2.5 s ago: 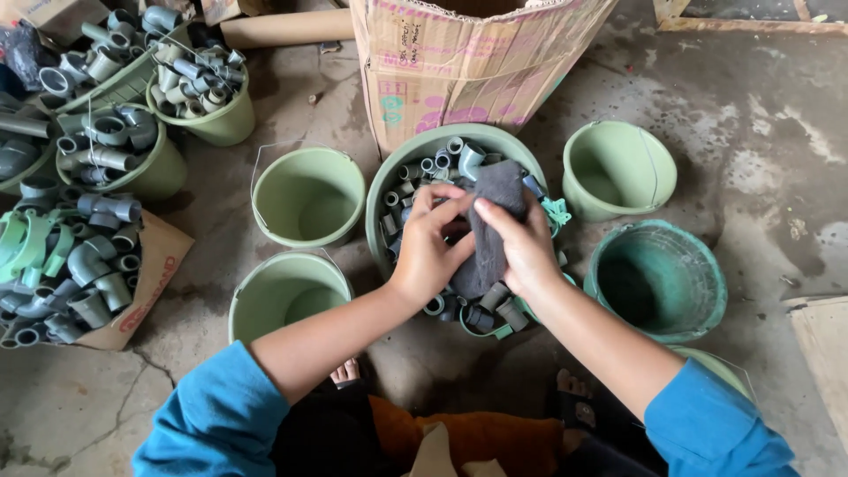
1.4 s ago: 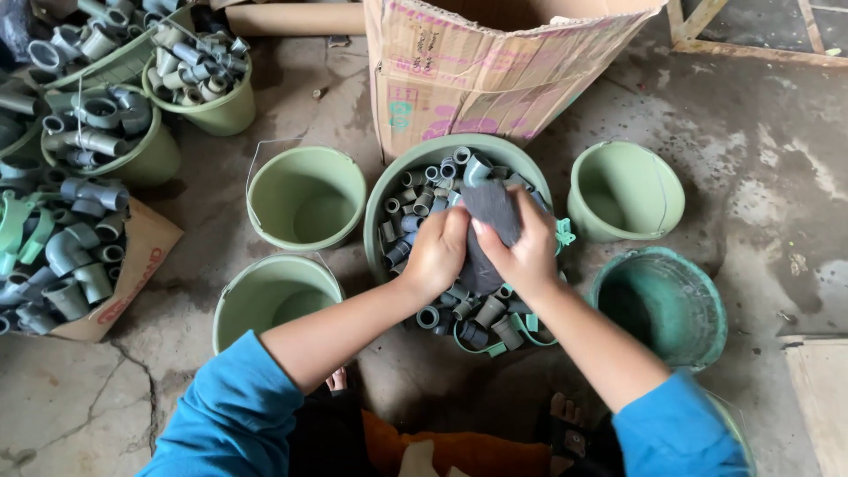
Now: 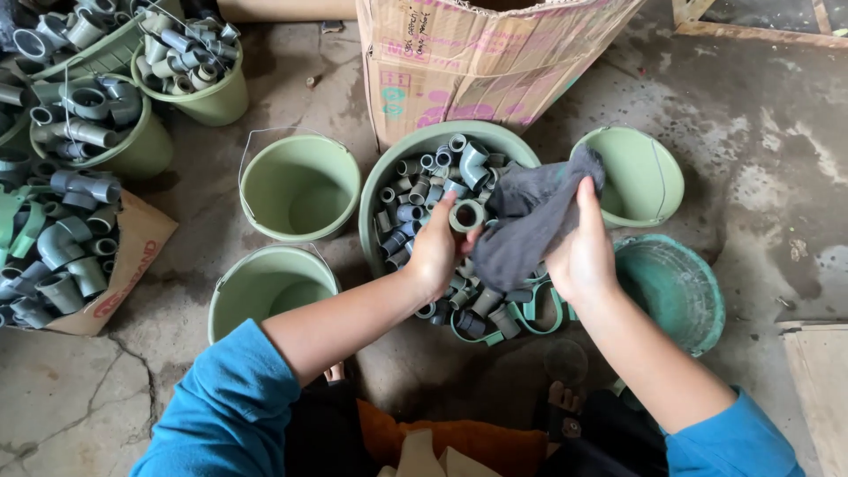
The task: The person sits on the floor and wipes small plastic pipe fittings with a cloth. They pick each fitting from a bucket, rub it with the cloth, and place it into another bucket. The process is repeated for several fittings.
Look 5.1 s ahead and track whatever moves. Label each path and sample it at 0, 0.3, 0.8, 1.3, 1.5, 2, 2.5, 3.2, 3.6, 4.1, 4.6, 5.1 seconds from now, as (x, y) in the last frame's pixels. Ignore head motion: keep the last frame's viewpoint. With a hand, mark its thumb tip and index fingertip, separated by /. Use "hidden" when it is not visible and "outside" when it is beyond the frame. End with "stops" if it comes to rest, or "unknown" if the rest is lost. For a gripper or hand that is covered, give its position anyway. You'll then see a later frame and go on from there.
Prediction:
dark grey cloth: (533, 223) (494, 232) (519, 232) (532, 228) (517, 257) (526, 252) (532, 273) (524, 273) (522, 268) (523, 273) (528, 254) (531, 288)
grey-green threaded pipe fitting: (466, 216) (465, 216) (485, 226) (485, 233) (494, 231) (521, 227) (512, 272) (500, 268) (498, 236) (477, 235) (485, 242) (480, 269)
left hand: (454, 192)/(470, 240) (447, 205)/(483, 214) (489, 237)/(482, 219) (474, 213)/(493, 250) (490, 237)/(501, 266) (495, 232)/(486, 250) (522, 302)/(512, 258) (518, 274)/(514, 250) (500, 243)/(489, 217) (486, 251)/(463, 224) (479, 226)/(480, 243) (478, 233)/(487, 265)
right hand: (584, 170)/(553, 165) (480, 239)/(483, 209) (507, 225)/(522, 204) (568, 216)/(537, 194) (482, 261)/(493, 232) (551, 173)/(522, 197) (517, 198)/(511, 212) (522, 230)/(517, 253) (535, 214)/(533, 225) (501, 253)/(504, 222) (502, 258)/(512, 245) (554, 265)/(526, 264)

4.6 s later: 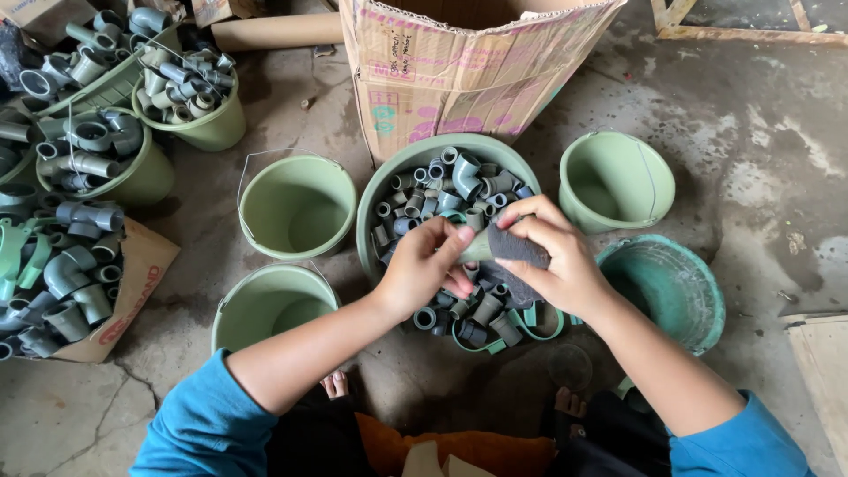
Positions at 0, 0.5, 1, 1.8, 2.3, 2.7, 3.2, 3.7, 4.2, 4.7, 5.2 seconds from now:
dark grey cloth: (517, 254) (520, 287) (488, 277) (492, 319) (513, 263) (505, 257) (523, 264) (518, 270) (547, 243) (516, 254) (521, 273)
grey-green threaded pipe fitting: (476, 245) (473, 272) (475, 245) (493, 283) (484, 271) (475, 243) (497, 282) (474, 245) (469, 247) (471, 256) (471, 265)
left hand: (469, 230)/(471, 247) (469, 237)/(480, 268) (482, 257)/(477, 235) (498, 299)/(501, 265) (493, 285)/(489, 253) (474, 249)/(472, 230) (506, 295)/(509, 263) (481, 259)/(483, 225) (477, 262)/(472, 225) (490, 270)/(486, 244) (490, 278)/(487, 255)
right hand: (492, 260)/(502, 246) (541, 263)/(515, 264) (493, 252)/(499, 223) (495, 240)/(477, 254) (489, 231)/(504, 230) (546, 225)/(498, 202) (537, 206)/(515, 204) (516, 225)/(517, 201) (522, 239)/(535, 211) (515, 251)/(507, 245) (499, 274)/(507, 258)

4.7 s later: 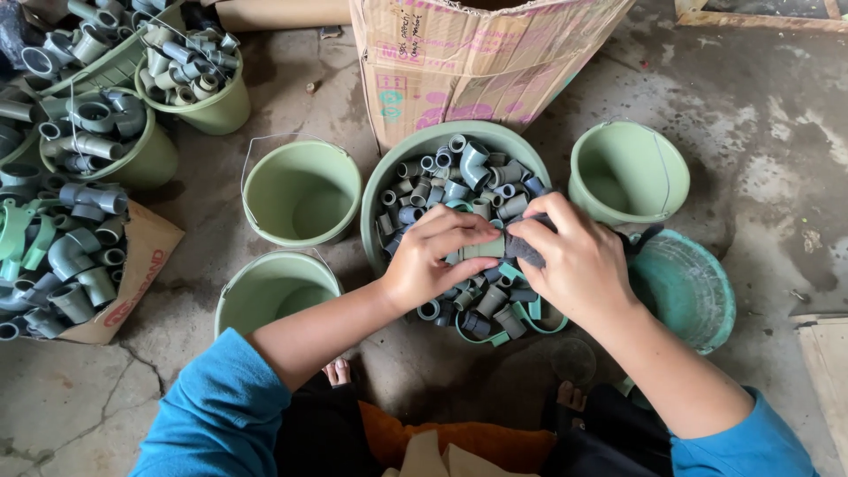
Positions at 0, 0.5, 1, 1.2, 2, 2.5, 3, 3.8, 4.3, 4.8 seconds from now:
dark grey cloth: (527, 245) (533, 265) (508, 242) (510, 228) (500, 224) (522, 267) (503, 245) (494, 276) (509, 267) (517, 252)
grey-green threaded pipe fitting: (482, 246) (481, 256) (480, 259) (479, 274) (474, 255) (493, 237) (490, 229) (494, 238) (484, 217) (475, 224)
left hand: (501, 261)/(498, 234) (501, 270)/(499, 246) (475, 216)/(484, 250) (474, 237)/(475, 265) (469, 220)/(476, 242) (492, 234)/(512, 219) (504, 241)/(489, 210) (497, 254)/(471, 228) (462, 210)/(478, 202) (477, 231)/(476, 203)
right hand: (527, 243)/(519, 236) (509, 266)/(518, 249) (495, 261)/(510, 252) (489, 278)/(507, 269) (487, 237)/(497, 244) (559, 196)/(529, 221) (549, 193)/(515, 187) (533, 220)/(514, 231) (537, 205)/(522, 213) (496, 246)/(489, 211)

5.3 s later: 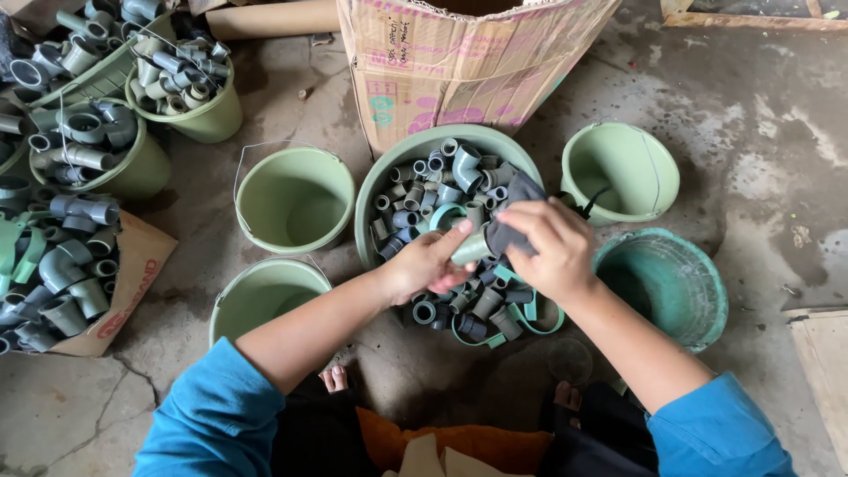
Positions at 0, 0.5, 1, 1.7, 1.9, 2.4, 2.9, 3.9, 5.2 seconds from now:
dark grey cloth: (514, 223) (503, 305) (498, 301) (504, 259) (480, 274) (515, 282) (653, 370) (650, 423) (437, 231)
grey-green threaded pipe fitting: (472, 246) (461, 206) (470, 223) (454, 221) (469, 228) (524, 241) (759, 425) hidden hidden
left hand: (472, 221)/(470, 269) (447, 203)/(459, 175) (468, 231)/(476, 188) (441, 193)/(465, 227) (453, 206)/(491, 224) (506, 293)/(521, 210) (617, 371)/(696, 349) (684, 419)/(672, 394) (407, 238)/(404, 221)
right hand: (506, 230)/(500, 219) (477, 251)/(469, 242) (479, 242)/(473, 240) (517, 209)/(530, 186) (465, 247)/(472, 192) (535, 232)/(527, 218) (797, 425)/(756, 404) (693, 438)/(704, 430) (421, 218)/(436, 204)

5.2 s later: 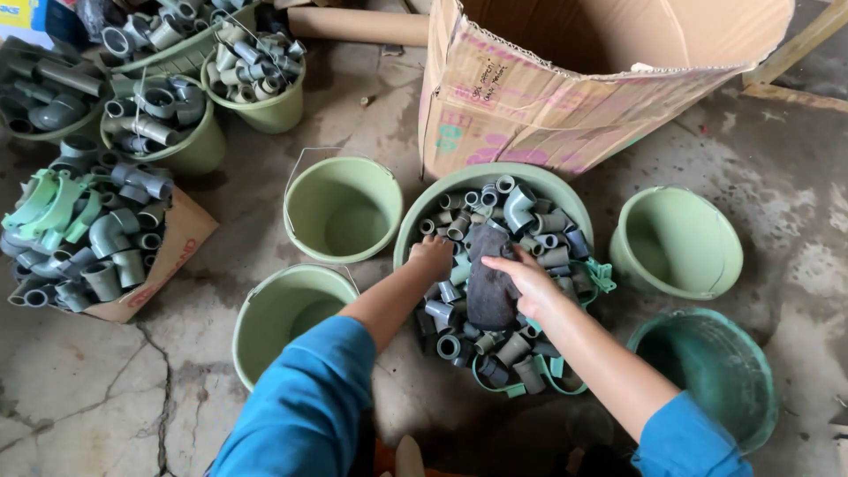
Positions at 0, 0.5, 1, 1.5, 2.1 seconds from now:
dark grey cloth: (490, 276) (496, 285) (563, 238) (581, 367) (641, 342)
blue-grey threaded pipe fitting: hidden hidden (504, 232) (535, 276) (586, 349)
left hand: (448, 267)/(447, 249) (442, 244)/(447, 240) (521, 225)/(516, 210) (555, 297)/(574, 312) (576, 324)/(606, 310)
right hand: (478, 260)/(493, 247) (489, 267)/(502, 256) (592, 209)/(583, 189) (577, 366)/(595, 292) (716, 290)/(708, 270)

